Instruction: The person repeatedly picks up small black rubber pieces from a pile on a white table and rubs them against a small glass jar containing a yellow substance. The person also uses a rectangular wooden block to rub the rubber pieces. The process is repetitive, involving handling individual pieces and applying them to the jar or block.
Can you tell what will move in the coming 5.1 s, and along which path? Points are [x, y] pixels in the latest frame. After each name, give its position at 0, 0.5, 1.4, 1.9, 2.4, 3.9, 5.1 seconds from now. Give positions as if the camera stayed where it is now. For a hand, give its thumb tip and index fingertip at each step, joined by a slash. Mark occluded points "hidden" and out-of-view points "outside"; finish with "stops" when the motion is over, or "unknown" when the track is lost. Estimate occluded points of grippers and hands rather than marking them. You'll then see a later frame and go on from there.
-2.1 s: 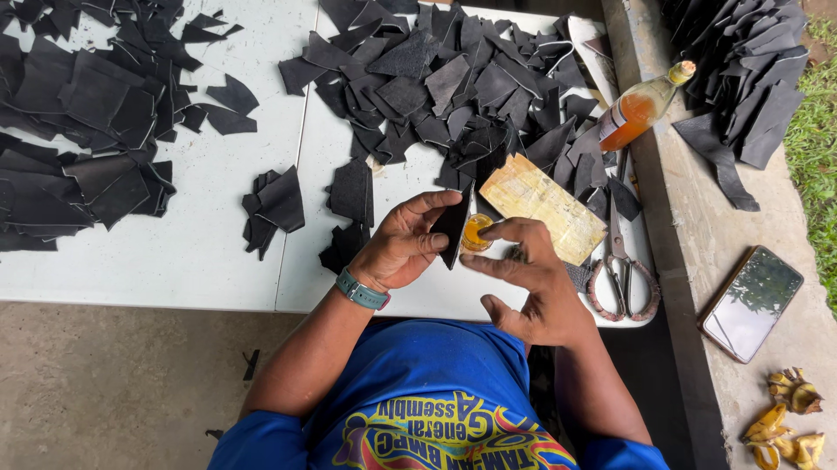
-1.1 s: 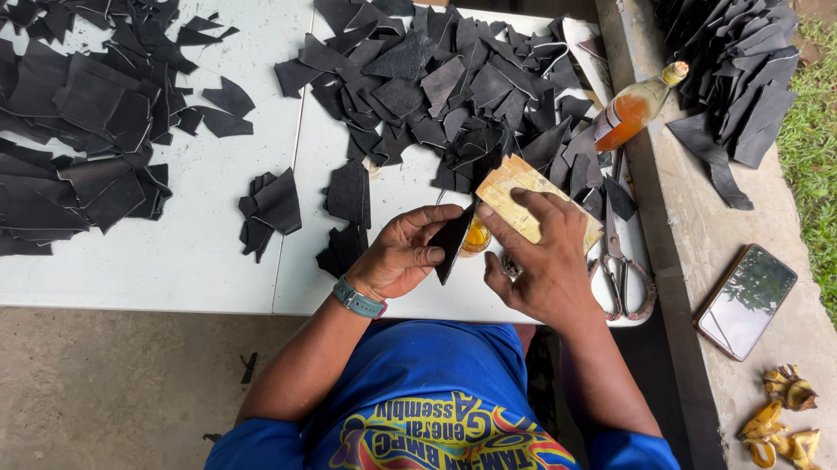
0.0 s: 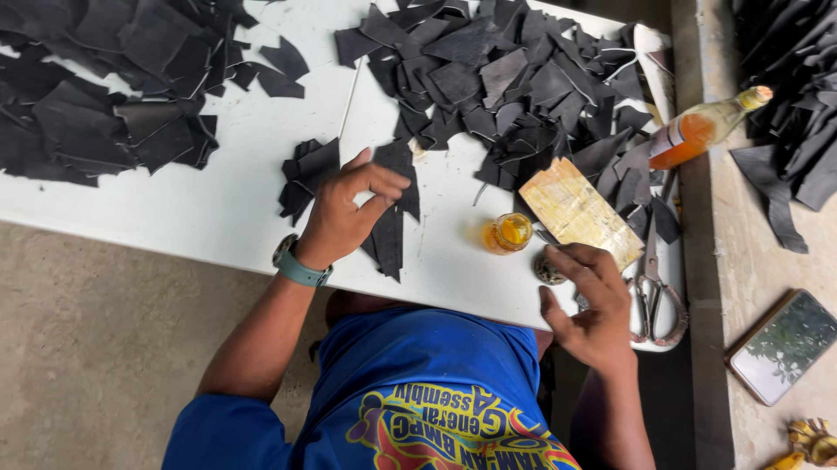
black rubber piece: hidden hidden [486, 117] [521, 190] [497, 178] [557, 190] [556, 185]
left hand: [389, 196]/[388, 197] [377, 222]/[392, 205] [468, 129]/[467, 109] [507, 171]/[502, 118] [491, 197]/[505, 158] [548, 177]/[544, 140] [548, 175]/[544, 137]
right hand: [544, 292]/[551, 251] [525, 258]/[531, 231] [529, 256]/[540, 238] [544, 212]/[614, 164] [581, 213]/[644, 174] [572, 259]/[645, 175] [573, 249]/[639, 176]

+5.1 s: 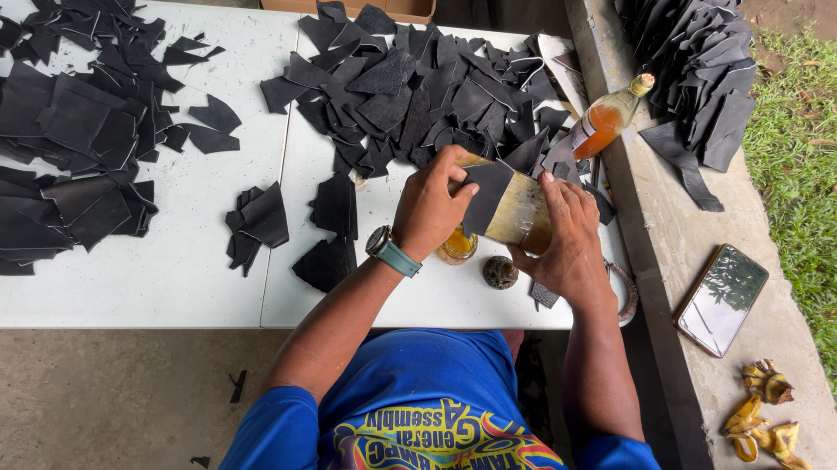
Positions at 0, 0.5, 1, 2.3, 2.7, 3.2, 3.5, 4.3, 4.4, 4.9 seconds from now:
yellowish rectangular wooden block: [513, 206] [510, 204] [530, 192] [537, 213] stops
black rubber piece: [484, 195] [484, 194] [452, 200] [434, 236] [434, 231] [429, 230] [432, 241] [429, 237] [427, 236] [386, 224]
left hand: [475, 187]/[464, 154] [474, 191]/[468, 154] [441, 191]/[435, 172] [427, 247]/[436, 206] [426, 247]/[436, 200] [425, 246]/[433, 200] [422, 257]/[434, 211] [426, 255]/[432, 209] [426, 254]/[430, 210] [383, 228]/[372, 194]
right hand: [513, 250]/[547, 175] [511, 251]/[545, 172] [535, 241]/[577, 163] [457, 304]/[450, 258] [445, 298]/[445, 239] [438, 336]/[436, 293] [447, 287]/[454, 234] [453, 289]/[446, 235] [453, 296]/[446, 245] [479, 288]/[482, 248]

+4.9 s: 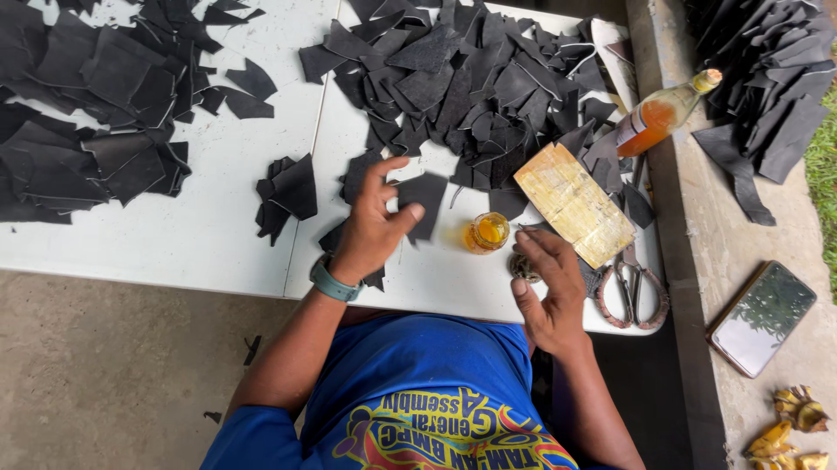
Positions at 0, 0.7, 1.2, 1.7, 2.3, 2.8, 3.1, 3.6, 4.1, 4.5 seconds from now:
black rubber piece: [421, 204] [364, 182] stops
black rubber piece: hidden hidden hidden [436, 100] [508, 221] [488, 226] [486, 237] [482, 239] [487, 225] [483, 223]
left hand: [417, 208]/[408, 171] [328, 186]/[353, 192] [450, 132]/[457, 105] [422, 107]/[424, 108] [465, 210]/[463, 190] [476, 224]/[489, 195] [477, 231]/[493, 200] [475, 232]/[493, 202] [467, 244]/[489, 197] [467, 250]/[492, 191]
right hand: [512, 279]/[519, 238] [503, 253]/[503, 227] [502, 254]/[501, 236] [500, 252]/[499, 229] [524, 217]/[581, 154] [535, 283]/[532, 209] [514, 267]/[527, 204] [510, 283]/[509, 233] [483, 296]/[489, 242] [490, 292]/[492, 246]

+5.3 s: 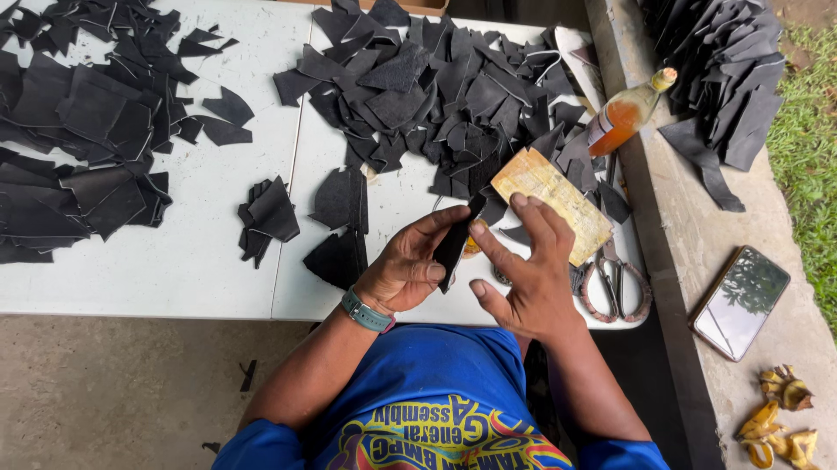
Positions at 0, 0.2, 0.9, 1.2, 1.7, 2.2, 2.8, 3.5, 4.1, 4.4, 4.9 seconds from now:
black rubber piece: [455, 242] [459, 246] [333, 263] [327, 276] stops
black rubber piece: hidden hidden hidden hidden hidden [432, 119] [419, 165] [451, 228] [449, 236] [447, 232] [445, 229]
left hand: [439, 270]/[465, 209] [442, 278]/[469, 215] [325, 246]/[334, 248] [305, 275]/[320, 280] [403, 166]/[399, 160] [425, 142]/[418, 143] [413, 160]/[419, 146] [446, 237]/[453, 200] [443, 243]/[452, 206] [441, 241]/[449, 202] [439, 236]/[447, 196]
right hand: [474, 276]/[477, 225] [486, 265]/[489, 214] [537, 245]/[554, 200] [497, 259]/[506, 226] [482, 257]/[481, 241] [465, 267]/[477, 240] [486, 275]/[490, 244] [507, 281]/[483, 218] [481, 285]/[470, 235] [481, 302]/[469, 263] [473, 315]/[466, 271]

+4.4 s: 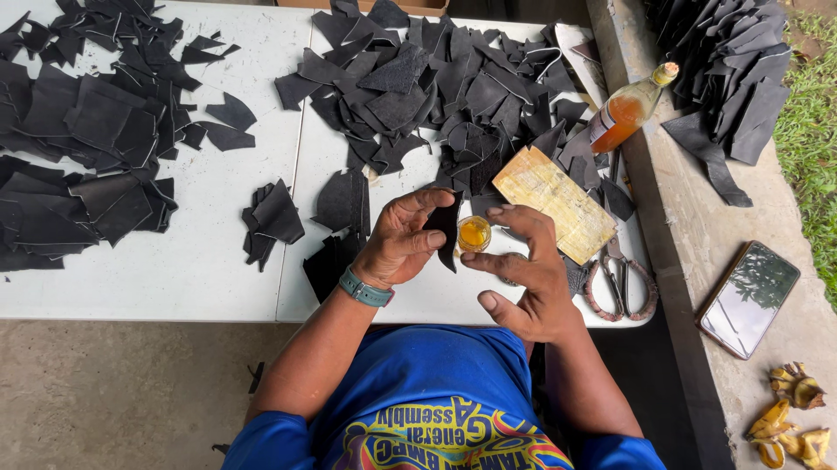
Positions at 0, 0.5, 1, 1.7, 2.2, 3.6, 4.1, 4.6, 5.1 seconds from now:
black rubber piece: [445, 230] [442, 226] [335, 201] stops
left hand: [440, 239]/[447, 199] [438, 234]/[446, 193] [334, 199]/[339, 201] [387, 158]/[383, 144] [400, 119]/[396, 119] [453, 236]/[463, 200] [450, 234]/[462, 199] [448, 230]/[459, 196] [447, 228]/[455, 193]
right hand: [480, 299]/[467, 260] [473, 312]/[465, 268] [506, 277]/[505, 242] [484, 255]/[481, 235] [484, 258]/[485, 241] [486, 260]/[492, 195] [482, 284]/[476, 240] [463, 283]/[470, 233] [467, 347]/[458, 296]

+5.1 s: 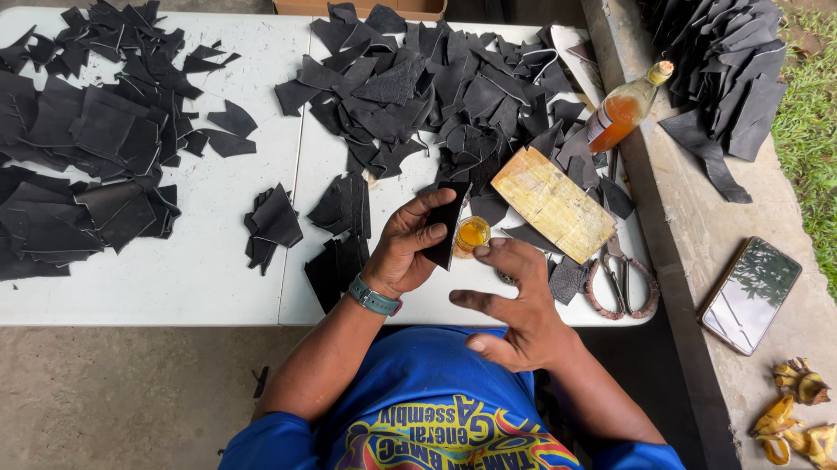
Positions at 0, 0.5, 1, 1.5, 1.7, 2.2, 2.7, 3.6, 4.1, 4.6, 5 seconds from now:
black rubber piece: [446, 225] [446, 232] [368, 226] [313, 262] [318, 285] stops
black rubber piece: hidden hidden hidden hidden hidden hidden hidden [432, 165] [432, 190] [456, 234] [462, 241]
left hand: [444, 229]/[451, 195] [442, 238]/[450, 200] [377, 229]/[378, 215] [298, 272]/[309, 274] [299, 281]/[311, 282] [355, 224]/[350, 211] [411, 118]/[390, 115] [417, 165]/[413, 132] [428, 206]/[421, 155] [445, 243]/[459, 203] [449, 251]/[463, 211]
right hand: [465, 345]/[455, 295] [455, 302]/[456, 248] [517, 249]/[525, 198] [512, 250]/[522, 206] [492, 255]/[508, 210] [482, 254]/[482, 239] [478, 258]/[475, 235] [468, 276]/[480, 246] [487, 285]/[484, 253] [515, 289]/[501, 227] [514, 269]/[513, 199]

